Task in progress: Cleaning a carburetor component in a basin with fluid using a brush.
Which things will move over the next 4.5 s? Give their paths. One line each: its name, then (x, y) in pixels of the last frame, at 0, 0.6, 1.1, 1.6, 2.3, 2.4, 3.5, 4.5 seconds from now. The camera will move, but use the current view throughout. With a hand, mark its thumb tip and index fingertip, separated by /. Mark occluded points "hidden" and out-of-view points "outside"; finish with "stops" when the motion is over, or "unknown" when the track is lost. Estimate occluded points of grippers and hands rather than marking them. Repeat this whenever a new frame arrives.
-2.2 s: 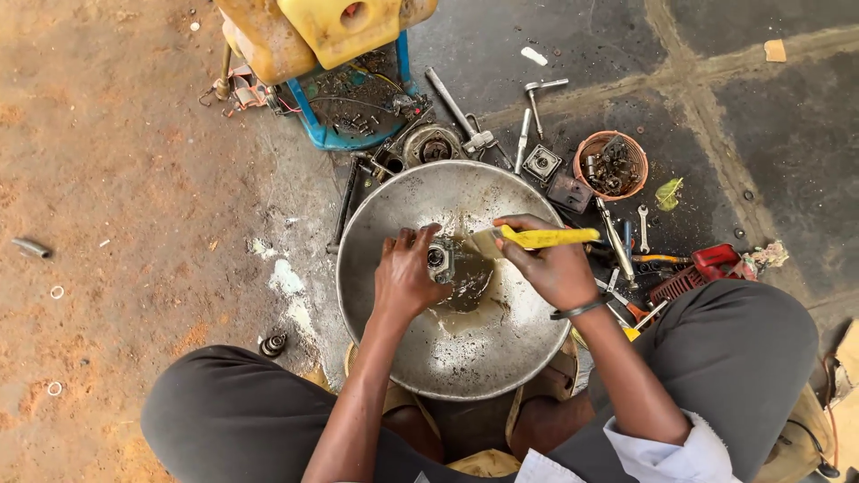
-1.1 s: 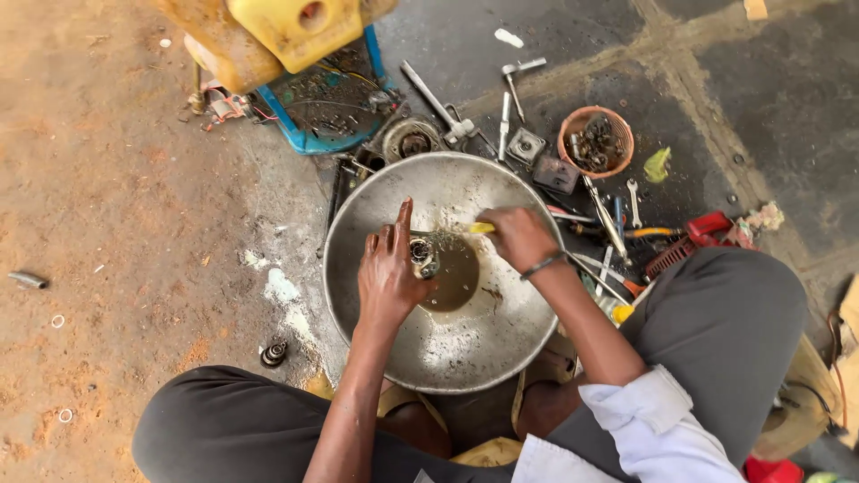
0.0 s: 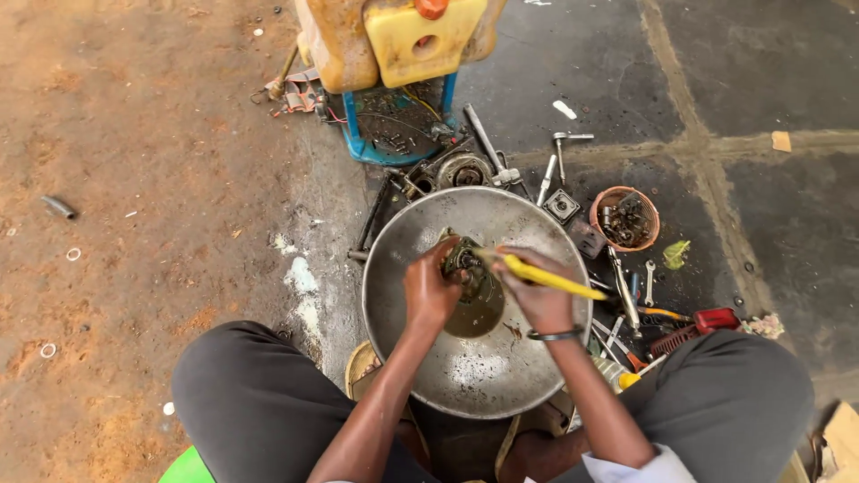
metal carburetor housing with green gasket: (463, 262) (443, 246) (444, 244) (450, 243) (455, 246) (456, 247) (454, 256) (448, 284)
yellow-handled paintbrush: (537, 274) (526, 275) (517, 272) (522, 271) (514, 274) (528, 270) (492, 301) (510, 279)
left hand: (454, 278)/(453, 239) (438, 268)/(426, 229) (440, 257)/(424, 235) (437, 257)/(425, 230) (438, 261)/(443, 228) (438, 261)/(443, 230) (442, 266)/(443, 237) (431, 274)/(424, 254)
right hand: (502, 268)/(503, 252) (500, 276)/(500, 258) (492, 273)/(491, 253) (483, 272)/(482, 253) (481, 276)/(479, 258) (481, 274)/(478, 258) (465, 289)/(464, 282) (475, 274)/(473, 258)

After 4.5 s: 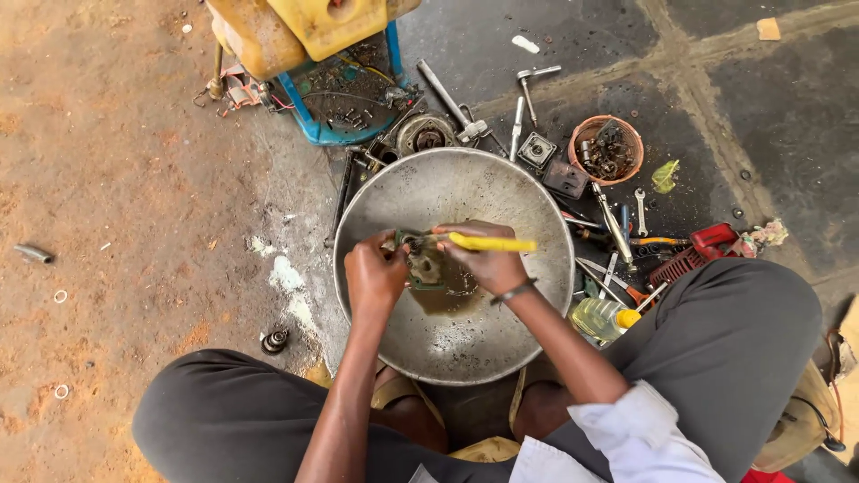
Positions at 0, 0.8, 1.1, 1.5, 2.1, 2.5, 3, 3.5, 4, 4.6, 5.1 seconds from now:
metal carburetor housing with green gasket: (420, 259) (420, 237) (417, 241) (413, 238) (424, 230) (422, 251) (424, 258) (424, 269) (438, 286) (431, 264) (418, 244)
yellow-handled paintbrush: (481, 243) (496, 243) (488, 240) (474, 269) (474, 257) (468, 273) (483, 296) (486, 254) (485, 241) (492, 234) (483, 239)
left hand: (400, 252)/(390, 232) (400, 260)/(391, 224) (395, 258)/(389, 223) (396, 250)/(385, 222) (407, 244)/(401, 211) (407, 251)/(395, 228) (408, 248)/(402, 234) (409, 247)/(408, 239) (431, 287)/(437, 247) (419, 268)/(424, 237) (408, 249)/(400, 223)
right hand: (444, 244)/(439, 228) (481, 255)/(480, 241) (473, 262)/(476, 255) (446, 272)/(445, 255) (474, 275)/(475, 259) (452, 259)/(441, 253) (446, 267)/(438, 260) (473, 255)/(462, 248) (450, 251)/(447, 241) (462, 249)/(460, 240) (462, 252)/(459, 238)

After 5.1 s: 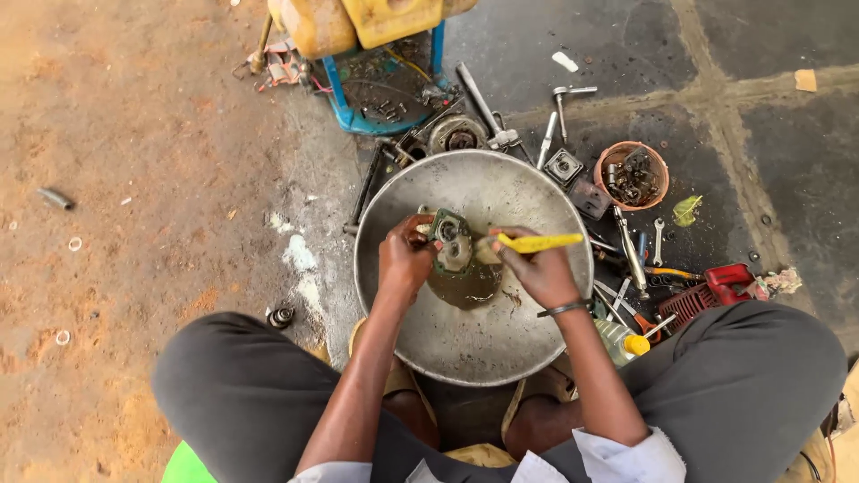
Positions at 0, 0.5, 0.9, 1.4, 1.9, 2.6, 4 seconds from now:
metal carburetor housing with green gasket: (450, 241) (438, 236) (444, 228) (457, 223) (459, 227) (491, 249) (494, 223)
yellow-handled paintbrush: (529, 244) (526, 258) (550, 246) (529, 259) stops
clear plastic bottle with yellow cap: (619, 342) (619, 342) (619, 342) (609, 342) (683, 228) (555, 174) (583, 209)
left hand: (439, 245)/(434, 218) (427, 239)/(423, 219) (427, 233)/(421, 212) (437, 229)/(429, 201) (444, 222)/(440, 197) (475, 242)/(476, 225) (480, 227)/(481, 205)
right hand: (493, 255)/(490, 241) (487, 263)/(484, 243) (522, 262)/(526, 238) (603, 323)/(633, 304) (684, 239)/(719, 220) (543, 208)/(571, 162) (561, 236)/(585, 187)

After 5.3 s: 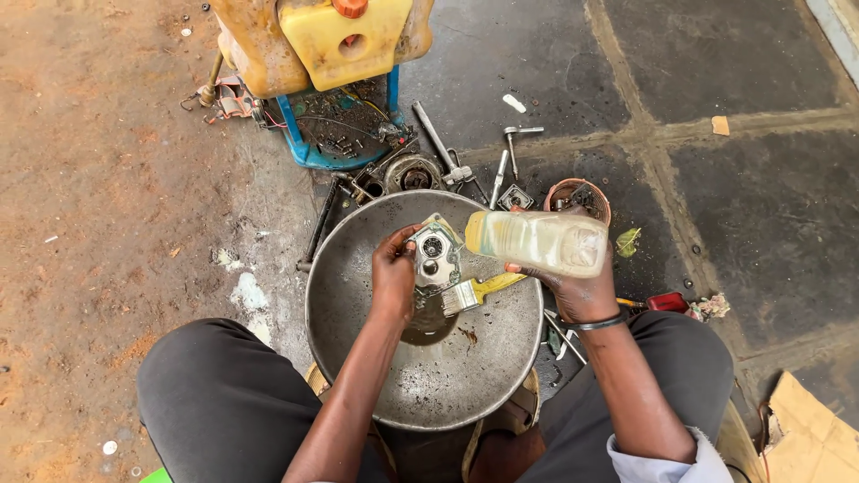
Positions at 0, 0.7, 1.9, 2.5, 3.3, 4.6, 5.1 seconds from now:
metal carburetor housing with green gasket: (435, 255) (429, 261) (424, 271) (431, 250) (426, 261) (406, 245) (403, 261)
clear plastic bottle with yellow cap: (540, 241) (548, 235) (549, 257) (580, 238) (556, 226) (512, 266) (517, 245)
left hand: (412, 259)/(421, 229) (403, 228)/(423, 247) (411, 237)/(424, 241) (443, 281)/(430, 227) (394, 241)/(430, 234) (384, 214)/(422, 224) (373, 225)/(415, 239)
right hand: (510, 266)/(533, 220) (511, 266)/(541, 217) (524, 268)/(551, 236) (544, 262)/(577, 217) (518, 252)/(548, 210) (487, 285)/(509, 249) (496, 270)/(520, 229)

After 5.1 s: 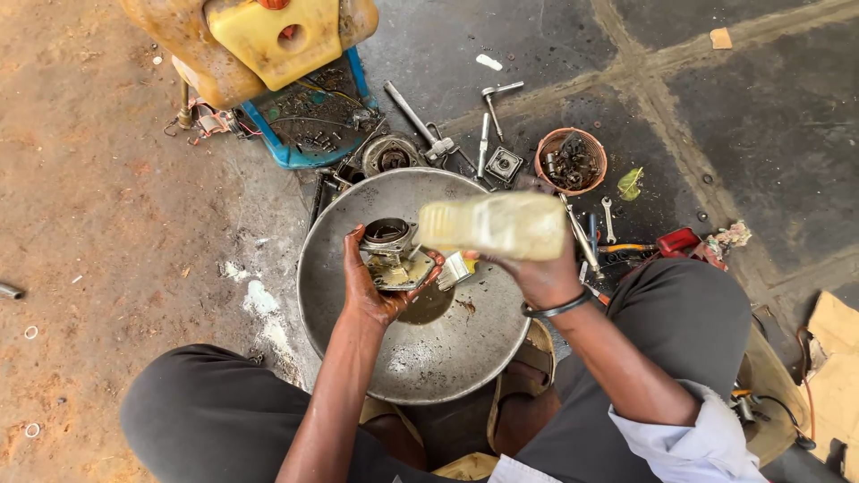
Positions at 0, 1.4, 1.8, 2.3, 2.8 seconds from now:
metal carburetor housing with green gasket: (395, 255) (422, 240) (456, 268) (483, 263) (612, 172)
clear plastic bottle with yellow cap: (493, 225) (596, 363) (566, 372) stops
left hand: (357, 225)/(405, 230) (453, 267)/(403, 210) (473, 304)/(470, 235) (492, 303)/(501, 236) (453, 277)/(424, 240)
right hand: (480, 252)/(500, 206) (596, 359)/(607, 336) (496, 268)/(487, 257) (514, 264)/(506, 256) (631, 193)/(629, 192)

